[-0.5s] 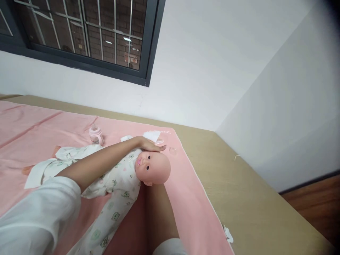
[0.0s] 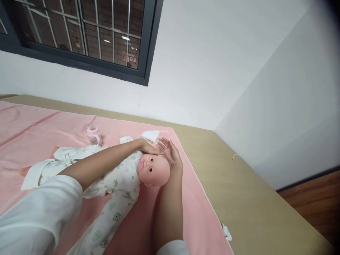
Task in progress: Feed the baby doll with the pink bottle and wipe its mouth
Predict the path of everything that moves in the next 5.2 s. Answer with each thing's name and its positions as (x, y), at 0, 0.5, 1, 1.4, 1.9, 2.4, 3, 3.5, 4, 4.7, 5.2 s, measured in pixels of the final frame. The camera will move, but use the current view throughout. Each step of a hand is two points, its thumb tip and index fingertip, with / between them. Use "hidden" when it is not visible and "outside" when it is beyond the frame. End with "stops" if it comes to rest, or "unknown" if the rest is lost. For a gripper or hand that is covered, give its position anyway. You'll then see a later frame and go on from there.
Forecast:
white tissue: (151, 135) (151, 135) (151, 135) (158, 143) (136, 163) (131, 160) (137, 170) (137, 171) (137, 168) (142, 162) (141, 166)
right hand: (169, 140)/(162, 138) (161, 142)/(156, 142) (161, 142)/(157, 140) (165, 133)/(166, 136) (131, 154)/(133, 142) (145, 140)/(146, 125) (158, 144)/(157, 142) stops

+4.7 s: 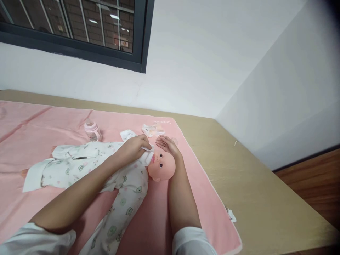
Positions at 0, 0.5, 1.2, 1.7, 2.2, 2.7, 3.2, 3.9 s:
white tissue: (147, 156) (147, 161) (146, 159) (146, 165) (145, 167) (144, 165) (144, 161) (146, 158)
left hand: (142, 149)/(151, 152) (143, 152)/(152, 159) (144, 149)/(151, 155) (143, 157)/(149, 165) (148, 160)/(144, 164) (146, 157)/(142, 161) (147, 153)/(148, 157) (147, 150)/(154, 152)

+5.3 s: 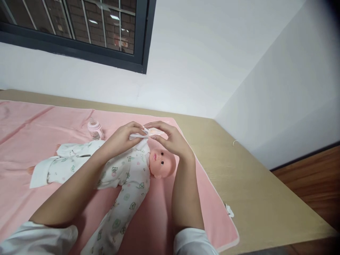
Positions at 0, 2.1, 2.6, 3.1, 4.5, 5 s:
white tissue: (140, 135) (151, 125) stops
pink baby bottle: (95, 130) (95, 130) (95, 130) (95, 130) (106, 117) (141, 138)
clear bottle cap: hidden (174, 139) (174, 139) (174, 139) (175, 125) (158, 121)
right hand: (151, 135)/(145, 128) (170, 125)/(169, 123) (182, 135)/(180, 132) (182, 139)/(183, 137) (171, 126)/(178, 120) (154, 130)/(164, 108)

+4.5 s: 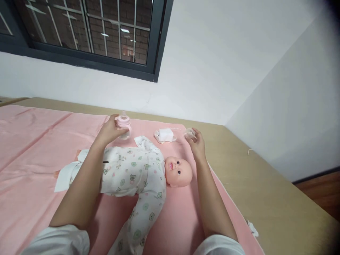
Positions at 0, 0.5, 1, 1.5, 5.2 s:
pink baby bottle: (124, 126) (162, 149) (160, 144) (165, 145) (192, 144)
clear bottle cap: (190, 134) (183, 134) (169, 133) (172, 134) (197, 137)
left hand: (128, 130)/(120, 116) (167, 158)/(170, 140) (165, 154)/(160, 126) (168, 153)/(161, 127) unknown
right hand: (185, 135)/(192, 128) (179, 143)/(186, 120) (183, 140)/(179, 122) (161, 162)/(167, 128) (198, 145)/(203, 143)

